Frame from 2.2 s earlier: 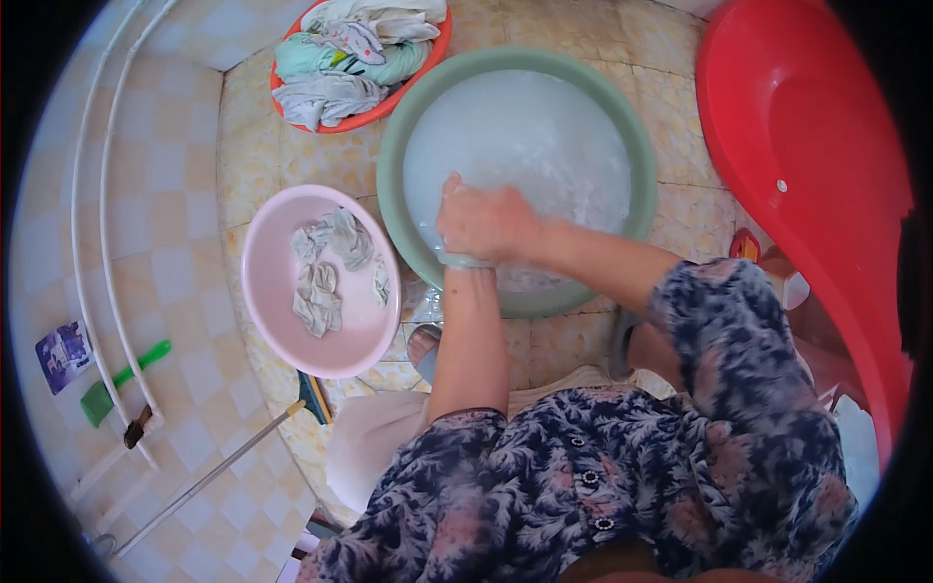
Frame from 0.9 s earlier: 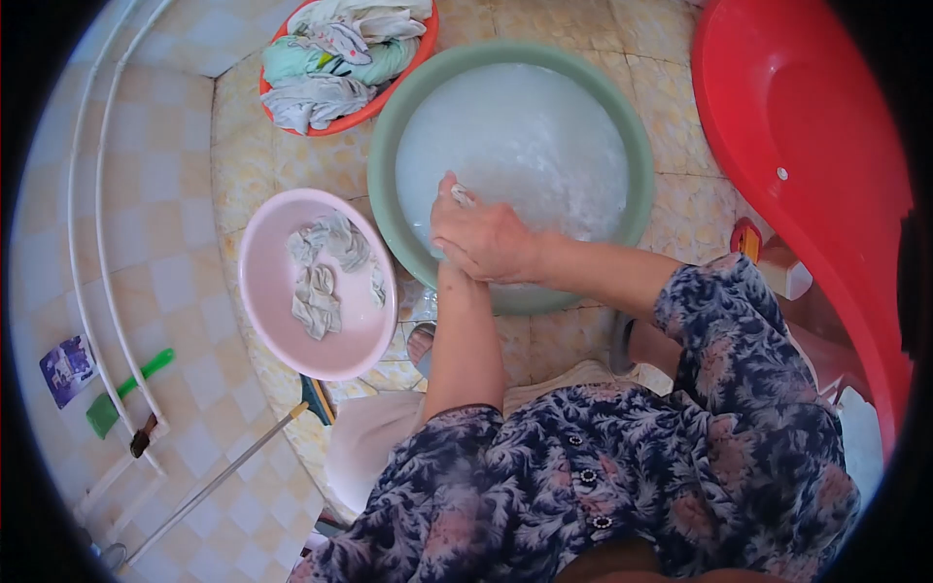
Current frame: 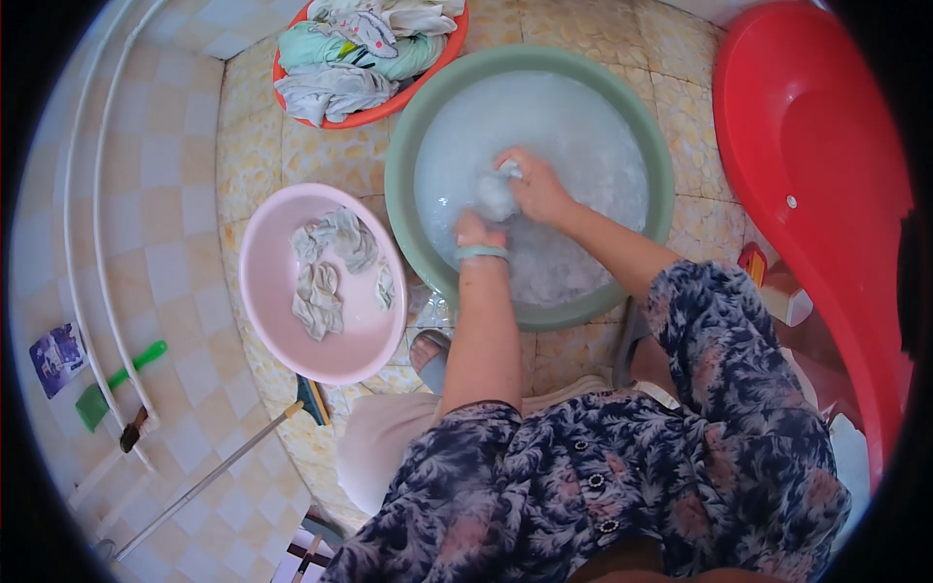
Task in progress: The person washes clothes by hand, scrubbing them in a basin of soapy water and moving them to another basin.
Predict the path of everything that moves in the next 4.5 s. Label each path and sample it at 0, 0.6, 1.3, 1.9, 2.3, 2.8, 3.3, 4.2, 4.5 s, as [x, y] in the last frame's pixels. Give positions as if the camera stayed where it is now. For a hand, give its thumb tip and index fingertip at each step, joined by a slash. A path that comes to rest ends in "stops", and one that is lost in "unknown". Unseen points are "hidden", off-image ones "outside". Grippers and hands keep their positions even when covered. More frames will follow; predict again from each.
white sock: [497, 191] [512, 203] [510, 216] [513, 191] [483, 173] [489, 201] [497, 182] [480, 179] [499, 192]
left hand: [468, 198]/[479, 189] [489, 172]/[510, 163] [490, 180]/[507, 177] [475, 166]/[500, 156] [459, 183]/[462, 179] [475, 174]/[492, 156] [483, 184]/[496, 169] [447, 174]/[469, 161] [489, 179]/[499, 155]
right hand: [515, 187]/[504, 171] [495, 162]/[500, 168] [489, 182]/[488, 175] [507, 134]/[516, 136] [525, 165]/[516, 144] [487, 259]/[478, 253] [476, 204]/[480, 194] [494, 181]/[474, 172] [484, 273]/[476, 265]

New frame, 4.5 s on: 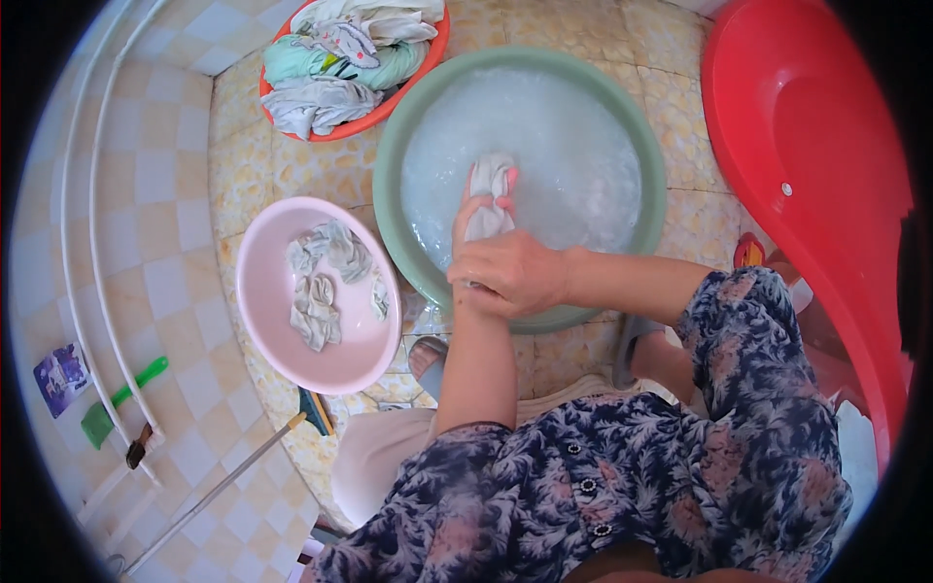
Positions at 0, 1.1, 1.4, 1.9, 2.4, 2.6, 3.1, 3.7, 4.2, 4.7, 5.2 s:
white sock: [490, 201] [488, 213] [499, 205] [494, 177] [488, 207] [490, 216] [512, 195] [507, 191] [501, 155] [480, 110] [477, 129]
left hand: [479, 188]/[489, 163] [456, 188]/[488, 181] [477, 183]/[494, 187] [474, 194]/[485, 186] [462, 180]/[500, 174] [461, 188]/[487, 190] [480, 168]/[493, 159] [510, 172]/[513, 161] [518, 147]/[508, 146] [491, 121]/[470, 109] [496, 140]/[481, 120]
right hand: [477, 282]/[469, 275] [491, 204]/[494, 204] [487, 167]/[490, 163] [503, 159]/[505, 141] [497, 236]/[482, 227] [484, 218]/[488, 210] [504, 171]/[495, 176] [467, 156]/[453, 160] [446, 103]/[444, 110] [476, 54]/[463, 64] [495, 80]/[474, 96]

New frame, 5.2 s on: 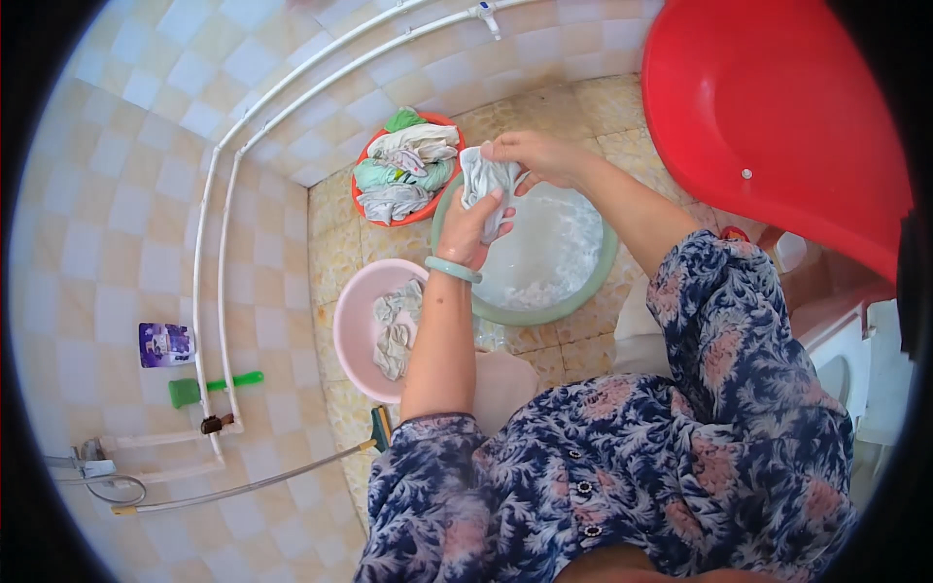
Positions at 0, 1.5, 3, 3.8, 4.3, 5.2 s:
white sock: [487, 185] [450, 190] [484, 192] [477, 202] [491, 196] [473, 192]
left hand: [498, 190]/[493, 179] [452, 200]/[436, 176] [472, 189]/[466, 181] [438, 188]/[451, 176] [478, 197]/[476, 178] [463, 191]/[462, 190]
right hand: [486, 144]/[485, 161] [465, 155]/[462, 157] [474, 144]/[476, 150] [475, 142]/[471, 149] [476, 145]/[465, 147] [483, 192]/[468, 171]

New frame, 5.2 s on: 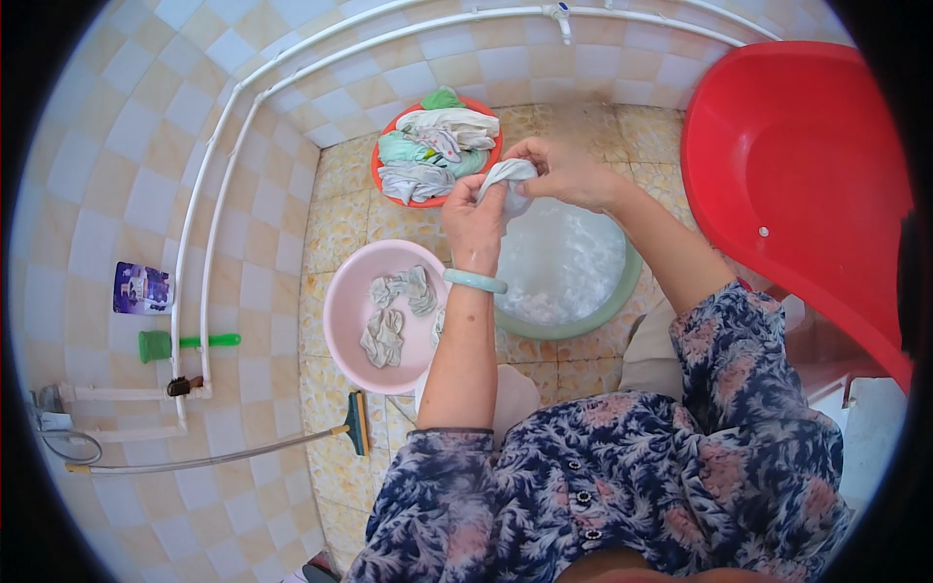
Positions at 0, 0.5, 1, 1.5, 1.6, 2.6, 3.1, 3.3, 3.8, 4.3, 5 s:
white sock: [509, 184] [528, 195] [558, 166] [560, 167] [558, 166] [536, 177] [542, 261] [555, 278] [555, 265] [555, 275] [527, 259]
left hand: [500, 180]/[497, 179] [497, 175]/[503, 164] [542, 209]/[537, 195] [535, 209]/[529, 183] [534, 210]/[528, 178] [493, 199]/[498, 185] [514, 259]/[502, 253] [549, 288]/[532, 267] [523, 269]/[545, 270] [534, 244]/[560, 242] [520, 244]/[533, 242]
right hand: [521, 185]/[507, 161] [520, 143]/[515, 144] [579, 92]/[565, 94] [596, 91]/[584, 89] [598, 94]/[586, 92] [584, 106]/[576, 101] [566, 219]/[580, 221] [574, 263]/[581, 253] [564, 241]/[563, 239] [532, 253]/[540, 255] [506, 284]/[521, 282]

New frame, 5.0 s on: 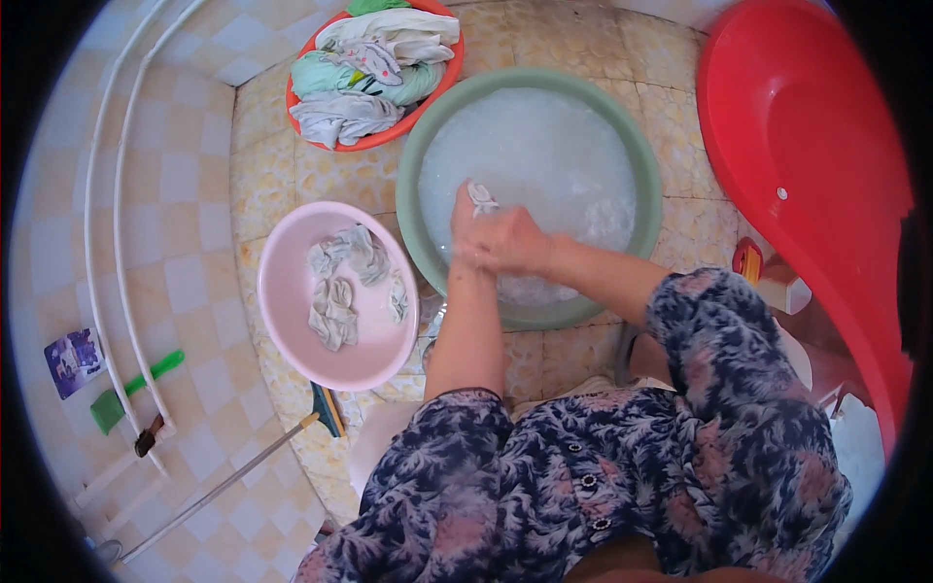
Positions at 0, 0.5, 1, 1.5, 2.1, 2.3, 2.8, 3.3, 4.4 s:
white sock: [483, 201] [514, 213] [500, 200] [501, 191] [474, 205] [510, 206] [511, 182] [502, 181] [527, 179]
left hand: [470, 181]/[485, 178] [490, 180]/[510, 173] [480, 200]/[485, 200] [467, 193]/[487, 183] [478, 185]/[497, 183] [493, 184]/[505, 184] [471, 182]/[481, 173] [476, 187]/[491, 186] [514, 169]/[520, 155]
right hand: [466, 236]/[480, 230] [489, 166]/[493, 162] [527, 186]/[532, 173] [516, 173]/[505, 169] [472, 212]/[476, 204] [500, 169]/[501, 166] [545, 134]/[548, 135] [512, 167]/[515, 153] [519, 130]/[510, 133]

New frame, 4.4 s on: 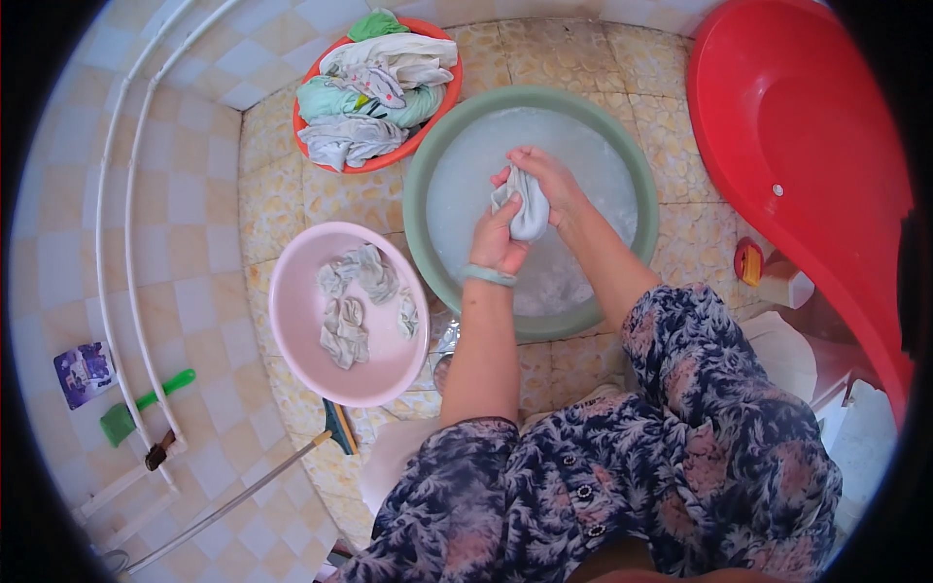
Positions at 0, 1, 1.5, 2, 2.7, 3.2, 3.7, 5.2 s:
white sock: [525, 203] [533, 208] [544, 186] [535, 182] [517, 183] [443, 177] [351, 135] [351, 142]
crumpled grayish-white sock: [375, 271] [375, 271] [375, 271] [375, 271] [375, 271] [375, 271] hidden [360, 286]
left hand: [511, 194]/[517, 180] [541, 210]/[520, 196] [524, 182]/[563, 169] [561, 189]/[562, 189] [500, 191]/[495, 184] [451, 192]/[447, 181] [351, 138]/[324, 122] [365, 294]/[362, 288]
right hand: [515, 155]/[506, 158] [496, 151]/[504, 168] [568, 105]/[496, 118] [504, 136]/[489, 138] [524, 139]/[516, 141] [530, 145]/[520, 148] [531, 182]/[521, 183] [496, 253]/[496, 252]

